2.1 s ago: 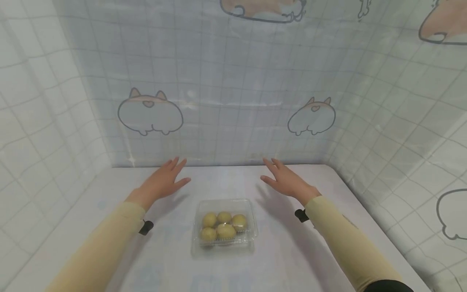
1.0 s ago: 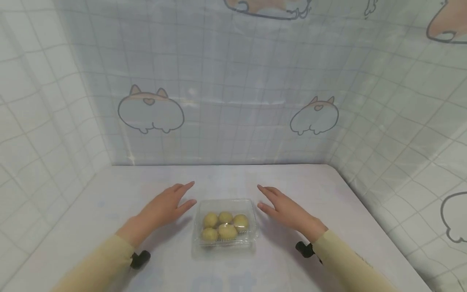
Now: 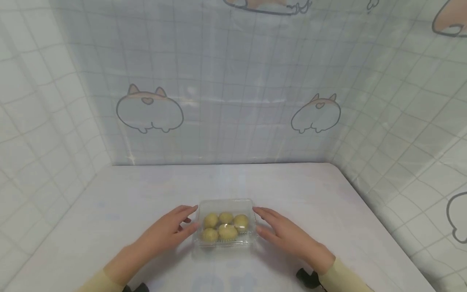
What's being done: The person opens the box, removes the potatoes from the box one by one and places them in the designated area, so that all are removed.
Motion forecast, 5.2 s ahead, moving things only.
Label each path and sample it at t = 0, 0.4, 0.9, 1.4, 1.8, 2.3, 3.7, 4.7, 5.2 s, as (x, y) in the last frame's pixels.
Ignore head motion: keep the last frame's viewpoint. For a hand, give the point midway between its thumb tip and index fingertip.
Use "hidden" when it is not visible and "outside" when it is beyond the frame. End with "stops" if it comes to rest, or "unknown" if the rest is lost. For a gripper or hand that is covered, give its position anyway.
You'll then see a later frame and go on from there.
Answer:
left hand: (192, 218) (192, 229) (192, 233) (192, 233) (192, 233) (193, 234) (192, 232) (192, 226) (193, 213)
right hand: (249, 221) (249, 229) (248, 232) (248, 232) (247, 232) (247, 232) (248, 231) (251, 224) (253, 210)

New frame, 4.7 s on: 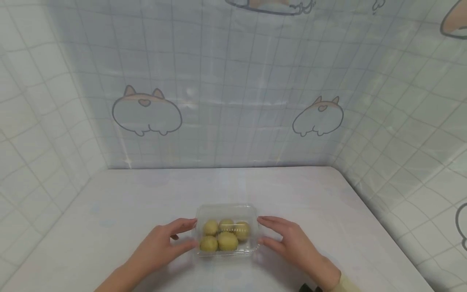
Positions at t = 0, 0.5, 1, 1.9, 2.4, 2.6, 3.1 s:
clear plastic clamshell box: (226, 230) (228, 228) (227, 224) (227, 216) stops
left hand: (190, 235) (192, 221) (190, 207) (192, 202) stops
right hand: (252, 233) (254, 218) (253, 205) (249, 201) stops

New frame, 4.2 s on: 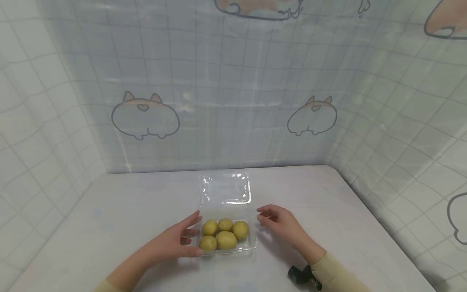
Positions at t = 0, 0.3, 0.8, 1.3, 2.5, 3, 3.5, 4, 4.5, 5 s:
small round yellow potato: (240, 230) (240, 230) (240, 230) (240, 230) (238, 229) (239, 229) (240, 225) (242, 218) (245, 214) (248, 210)
right hand: (252, 217) (250, 217) (241, 221) (232, 224) (233, 237) (232, 236) (230, 228) (234, 221) (237, 218) (240, 214)

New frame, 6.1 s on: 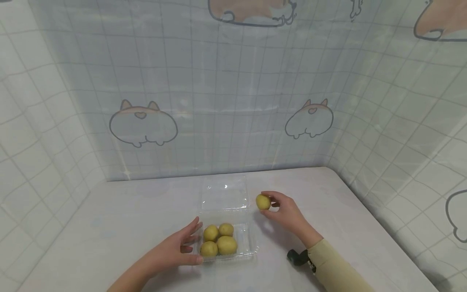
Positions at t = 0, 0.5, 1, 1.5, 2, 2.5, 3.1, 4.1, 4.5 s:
small round yellow potato: (263, 202) (269, 200) (276, 203) stops
right hand: (255, 205) (261, 203) (267, 204) (271, 205) (271, 205) (271, 205) (271, 204) (273, 200) (275, 194)

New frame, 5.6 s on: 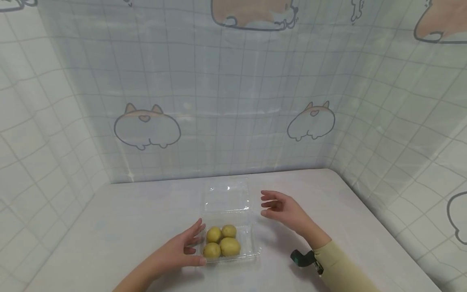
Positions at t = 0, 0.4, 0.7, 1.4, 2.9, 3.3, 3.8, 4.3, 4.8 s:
right hand: (255, 204) (246, 213) (242, 217) (234, 226) (223, 250) stops

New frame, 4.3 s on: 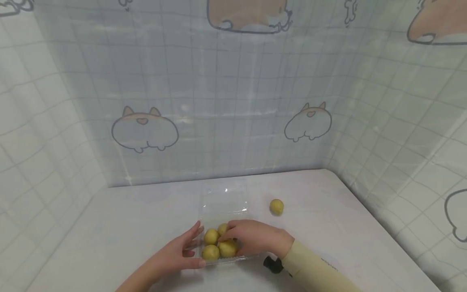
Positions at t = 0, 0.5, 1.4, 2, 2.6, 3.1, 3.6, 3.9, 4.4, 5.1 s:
larger oval yellow potato: (228, 248) (227, 249) (229, 237) (233, 222) (238, 213) (247, 209) (264, 208) (274, 206) (286, 205) (298, 200)
right hand: (221, 254) (220, 254) (219, 239) (225, 226) (231, 216) (241, 211) (257, 210) (269, 208) (280, 206) (293, 200)

